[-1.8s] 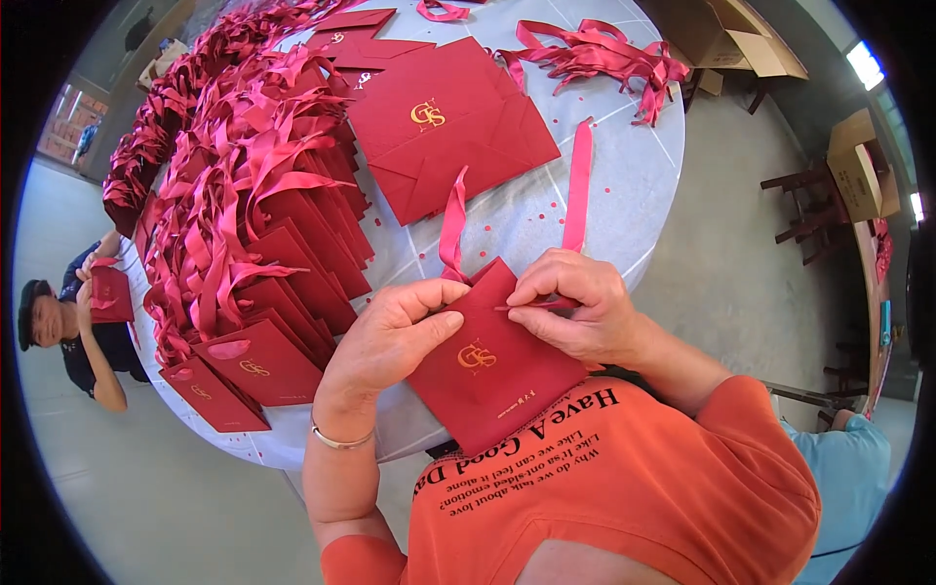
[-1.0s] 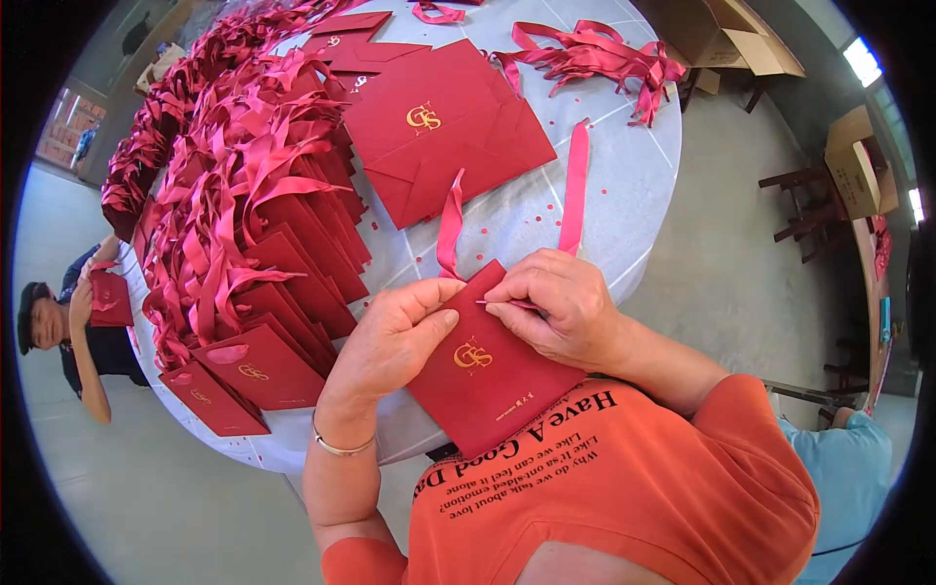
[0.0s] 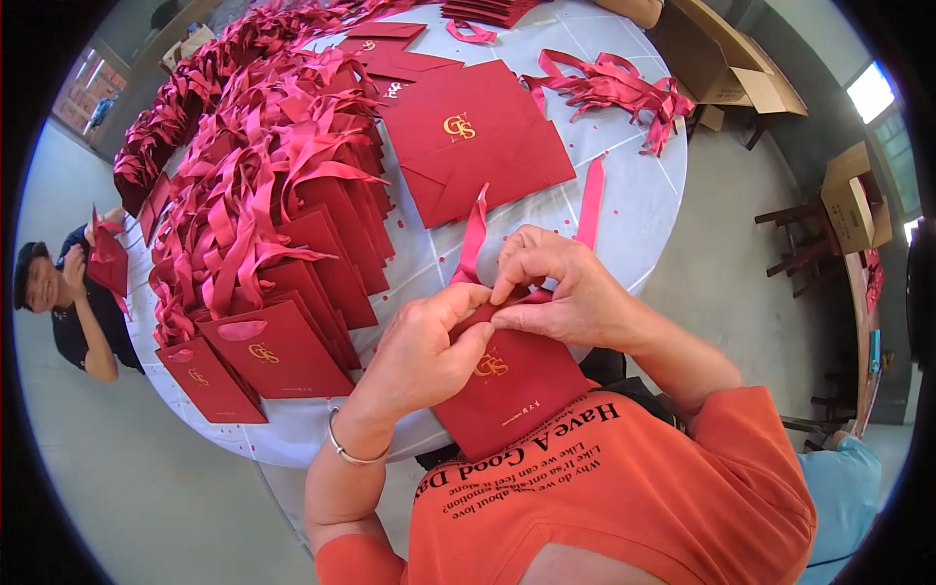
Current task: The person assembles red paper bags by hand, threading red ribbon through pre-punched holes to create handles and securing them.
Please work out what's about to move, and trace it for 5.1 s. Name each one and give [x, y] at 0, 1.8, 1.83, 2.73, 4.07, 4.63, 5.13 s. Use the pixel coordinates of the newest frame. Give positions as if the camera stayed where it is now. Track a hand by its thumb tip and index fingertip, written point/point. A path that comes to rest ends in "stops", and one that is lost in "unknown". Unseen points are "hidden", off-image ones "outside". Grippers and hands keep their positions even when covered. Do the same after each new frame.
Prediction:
red paper gift bag with gold logo: [502, 374] [518, 392] [518, 391] [518, 396] [515, 391] stops
pink-red satin ribbon: [586, 234] [557, 296] [557, 295] [550, 302] [539, 349] [611, 376] [579, 436]
left hand: [488, 327]/[490, 300] [500, 343]/[502, 318] [500, 344]/[503, 318] [507, 348]/[518, 317] [512, 334]/[516, 310] [512, 332]/[505, 318] [509, 331]/[504, 318]
right hand: [502, 320]/[505, 298] [503, 215]/[512, 225] [505, 226]/[518, 237] [479, 225]/[497, 235] [568, 373]/[558, 365] [679, 420]/[660, 425] [620, 514]/[599, 507]

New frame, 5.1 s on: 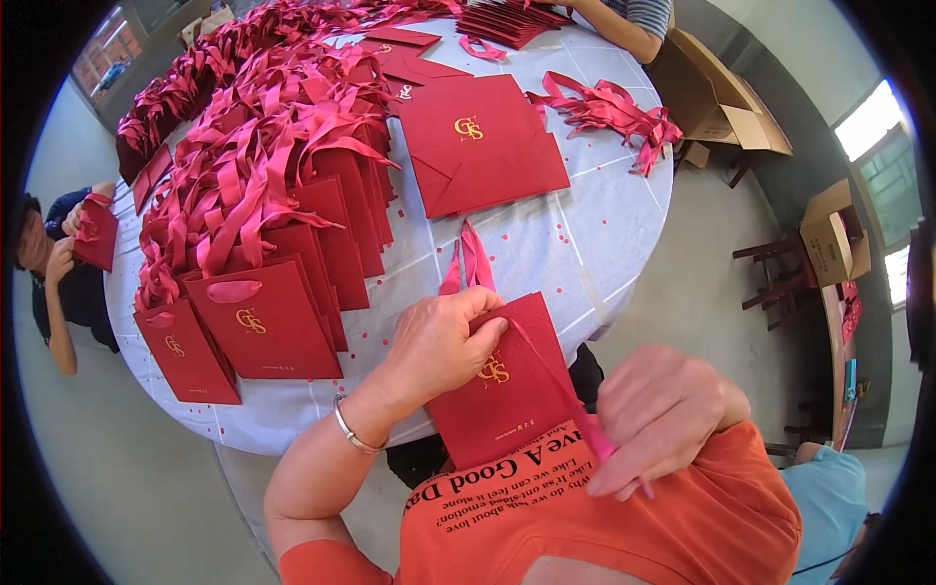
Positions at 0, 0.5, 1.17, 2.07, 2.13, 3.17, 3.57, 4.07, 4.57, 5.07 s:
red paper gift bag with gold logo: [499, 380] [499, 381] [508, 371] [531, 354] [531, 355] [521, 353] [520, 353] [518, 351] [520, 347] [512, 353]
pink-red satin ribbon: [576, 407] [536, 331] [531, 303] [573, 307] [572, 309] [509, 337] [525, 328] [530, 322] [525, 325] [493, 322]
left hand: [497, 322]/[492, 311] [485, 323]/[490, 305] [445, 334]/[458, 311] [453, 336]/[479, 304] [459, 337]/[480, 310] [478, 337]/[475, 329] [470, 344]/[478, 334] [475, 332]/[480, 323] stops
right hand: [621, 488]/[600, 479] [579, 343]/[564, 346] [521, 310]/[520, 297] [532, 291]/[533, 280] [531, 292]/[531, 282] [505, 345]/[509, 330] [506, 337]/[513, 326] [513, 327]/[517, 317] [506, 327]/[512, 321] [500, 328]/[510, 326]

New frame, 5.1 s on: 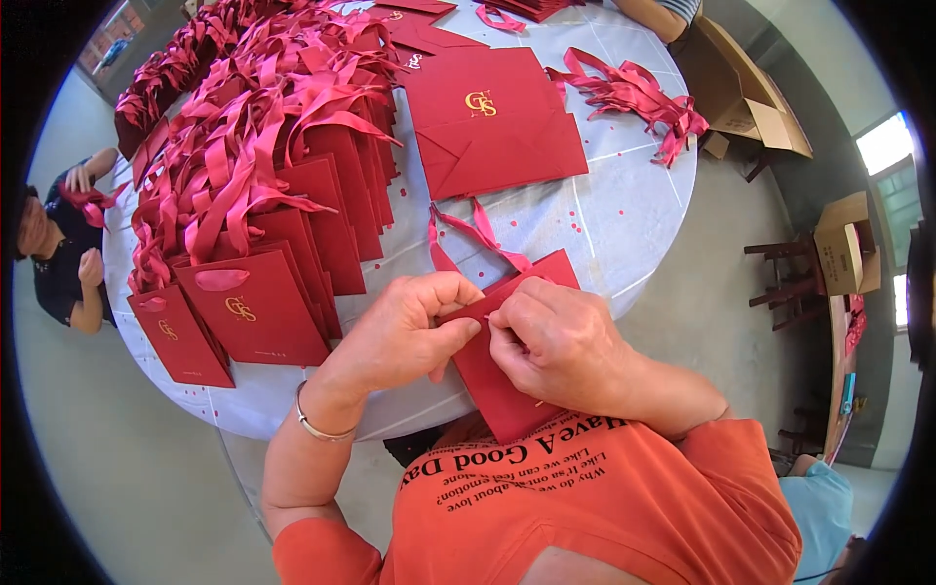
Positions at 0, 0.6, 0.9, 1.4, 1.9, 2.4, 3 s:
red paper gift bag with gold logo: [515, 351] [525, 361] [535, 364] [541, 353] [550, 363] [532, 357] [490, 373]
pink-red satin ribbon: [497, 317] [526, 335] [540, 344] [569, 367] [471, 324] [508, 309] [478, 322]
left hand: [476, 326]/[482, 316] [473, 335]/[483, 324] [475, 328]/[467, 325] [472, 343]/[447, 331] [473, 360]/[456, 349] [442, 302]/[424, 307] [448, 291]/[456, 285]
right hand: [504, 324]/[515, 324] [490, 320]/[497, 308] [493, 295]/[481, 282] [478, 334]/[458, 330] [451, 191]/[448, 173] [556, 299]/[563, 282] [525, 327]/[509, 297]

